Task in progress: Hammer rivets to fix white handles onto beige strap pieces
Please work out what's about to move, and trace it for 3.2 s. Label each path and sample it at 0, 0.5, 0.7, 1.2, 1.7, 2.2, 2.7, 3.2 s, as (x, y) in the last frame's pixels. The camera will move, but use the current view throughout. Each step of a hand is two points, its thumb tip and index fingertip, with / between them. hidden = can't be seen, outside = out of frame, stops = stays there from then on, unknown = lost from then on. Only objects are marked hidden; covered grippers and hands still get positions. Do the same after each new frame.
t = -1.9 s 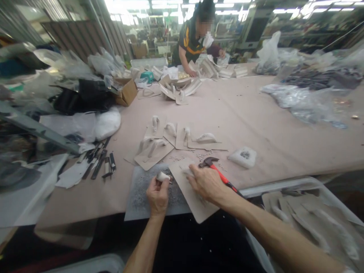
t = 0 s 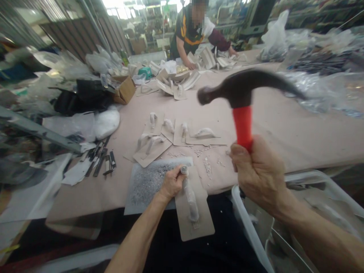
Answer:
claw hammer with red and black handle: (243, 133) (215, 166) (221, 168) (221, 168) (221, 168) (220, 167) (219, 172) (237, 147)
metal punch wrapped in white tape: (184, 171) (185, 173) (185, 173) (169, 159) (185, 170) (188, 171) (189, 172) (190, 173)
left hand: (185, 175)/(188, 171) (186, 176)/(189, 172) (186, 177)/(189, 172) (175, 161)/(172, 157) (189, 174)/(188, 170) (191, 175)/(192, 172) (190, 177)/(192, 175) (192, 177)/(194, 175)
right hand: (230, 152)/(232, 159) (218, 173)/(220, 172) (201, 193)/(188, 184) (190, 192)/(192, 181) (196, 191)/(196, 180) (222, 174)/(224, 173) (215, 176)/(217, 179) (237, 166)/(239, 173)

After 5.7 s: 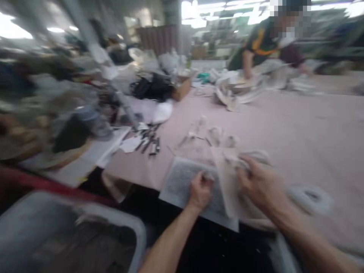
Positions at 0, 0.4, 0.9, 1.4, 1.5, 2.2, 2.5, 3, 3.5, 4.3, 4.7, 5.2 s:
claw hammer with red and black handle: hidden (275, 206) (275, 206) (273, 208) (277, 209) (280, 212) (274, 206) (284, 212) (284, 212) (275, 209) (300, 204) outside
metal punch wrapped in white tape: (208, 177) (218, 180) (230, 184) (235, 186) (235, 187) (234, 192) (235, 191) (229, 177) (233, 185) (231, 190) (233, 191) (233, 194)
beige panel with white handle: (238, 180) (235, 229) (242, 231) (242, 231) (242, 231) (242, 231) (242, 231) (238, 230) (234, 234) (235, 237) stops
left hand: (214, 179)/(210, 174) (225, 185)/(222, 179) (236, 190)/(235, 186) (236, 192)/(238, 191) (235, 193)/(239, 191) (235, 195)/(237, 195) (236, 195)/(240, 193) (235, 180)/(229, 176) (240, 191)/(236, 186) (234, 196)/(234, 194) (233, 198)/(235, 200) (233, 199)/(234, 199)
right hand: (245, 178)/(244, 169) (233, 222)/(230, 211) (267, 216)/(270, 211) (270, 217)/(271, 219) (271, 214)/(273, 219) (280, 220)/(286, 232) (276, 214)/(276, 221) (232, 223)/(228, 221) (228, 217)/(232, 210) (277, 220)/(279, 221) (288, 211)/(288, 224) (352, 229)/(346, 240)

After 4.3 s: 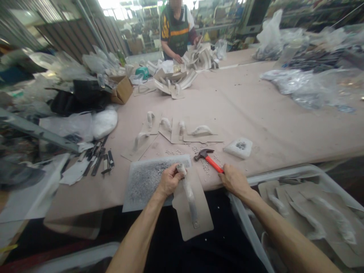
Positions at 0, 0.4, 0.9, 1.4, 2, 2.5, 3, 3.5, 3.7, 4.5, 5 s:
claw hammer with red and black handle: (216, 166) (214, 157) (242, 143) (213, 166) (212, 164) (212, 164) (212, 164) (212, 164) (212, 164) (212, 167) (209, 176)
metal punch wrapped in white tape: (181, 169) (184, 169) (184, 172) (184, 173) (164, 166) (164, 171) (164, 169) (163, 170) (171, 167) (182, 170) (183, 173)
beige panel with white handle: (192, 204) (192, 204) (192, 204) (192, 204) (189, 196) hidden hidden hidden hidden hidden hidden
beige panel with white handle: (202, 133) (202, 133) (202, 133) (202, 133) (202, 133) (202, 133) (202, 126) (189, 205) stops
left hand: (184, 173)/(185, 171) (184, 175)/(187, 175) (185, 175)/(186, 175) (185, 176)/(188, 174) (169, 168)/(167, 166) (168, 172)/(167, 169) (168, 171)/(164, 166) (167, 170)/(165, 166) (177, 170)/(176, 166) (183, 174)/(186, 170) (184, 175)/(187, 173)
right hand: (221, 173)/(222, 173) (213, 165)/(216, 174) (227, 161)/(230, 169) (216, 172)/(218, 175) (199, 176)/(192, 174) (175, 153)/(166, 143) (203, 125)/(205, 124) (188, 197)/(187, 182) (186, 198)/(186, 185) (217, 181)/(215, 177) (222, 181)/(229, 186)

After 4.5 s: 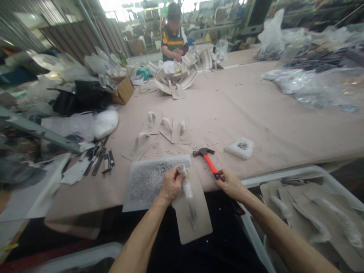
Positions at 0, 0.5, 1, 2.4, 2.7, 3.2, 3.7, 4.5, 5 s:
claw hammer with red and black handle: (213, 167) (210, 176) (214, 174) (212, 164) (213, 164) (211, 168) (204, 171) (209, 166) (212, 164)
right hand: (217, 181)/(216, 178) (223, 182)/(229, 187) (225, 186)/(229, 189) (187, 192)/(189, 183) (214, 174)/(218, 171) (210, 173)/(211, 174) (211, 174)/(216, 178) unknown

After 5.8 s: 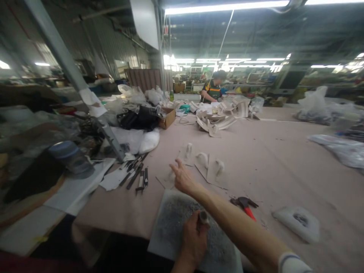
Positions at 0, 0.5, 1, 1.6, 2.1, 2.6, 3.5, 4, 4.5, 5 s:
claw hammer with red and black handle: (252, 217) (252, 217) (252, 217) (252, 217) (259, 228) (270, 219) (256, 227) (256, 227) (256, 227) (253, 226)
metal punch wrapped in white tape: (203, 218) (202, 217) (197, 213) (213, 214) (215, 215) (217, 221) (216, 218) (212, 203) (215, 219) (215, 220)
beige panel with white handle: (171, 176) (180, 169) (223, 266) outside outside outside outside outside outside outside
left hand: (206, 221)/(207, 220) (206, 222)/(205, 215) (204, 215)/(200, 209) (219, 218)/(216, 215) (217, 222)/(219, 219) (219, 223)/(221, 222) (220, 225)/(219, 219) (220, 208)/(214, 203) (222, 225)/(217, 219) (220, 227)/(220, 221)
right hand: (177, 177)/(171, 165) (186, 161)/(187, 160) (225, 260)/(223, 254) (256, 240)/(256, 234) (259, 244)/(261, 246) (285, 238)/(297, 252) (232, 267)/(220, 256) (224, 253)/(226, 231) (239, 244)/(240, 234) (262, 248)/(260, 244)

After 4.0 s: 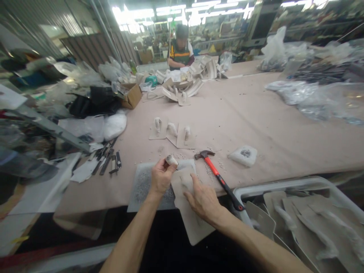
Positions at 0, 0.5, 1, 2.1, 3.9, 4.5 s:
claw hammer with red and black handle: (213, 168) (213, 168) (212, 168) (209, 178) (208, 167) (208, 167)
metal punch wrapped in white tape: (172, 161) (179, 172) (180, 173) (183, 176) (173, 170) (176, 170)
beige panel with white handle: (187, 136) (187, 136) (187, 136) (187, 136) (188, 132) (191, 205)
left hand: (177, 162)/(175, 160) (184, 174)/(182, 171) (184, 176)/(184, 173) (184, 181)/(187, 176) (177, 171)/(175, 168) (180, 172)/(179, 169)
right hand: (186, 192)/(190, 177) (197, 183)/(201, 176) (218, 180)/(217, 178) (216, 185)/(221, 190) (185, 123)/(187, 123) (191, 209)/(190, 193)

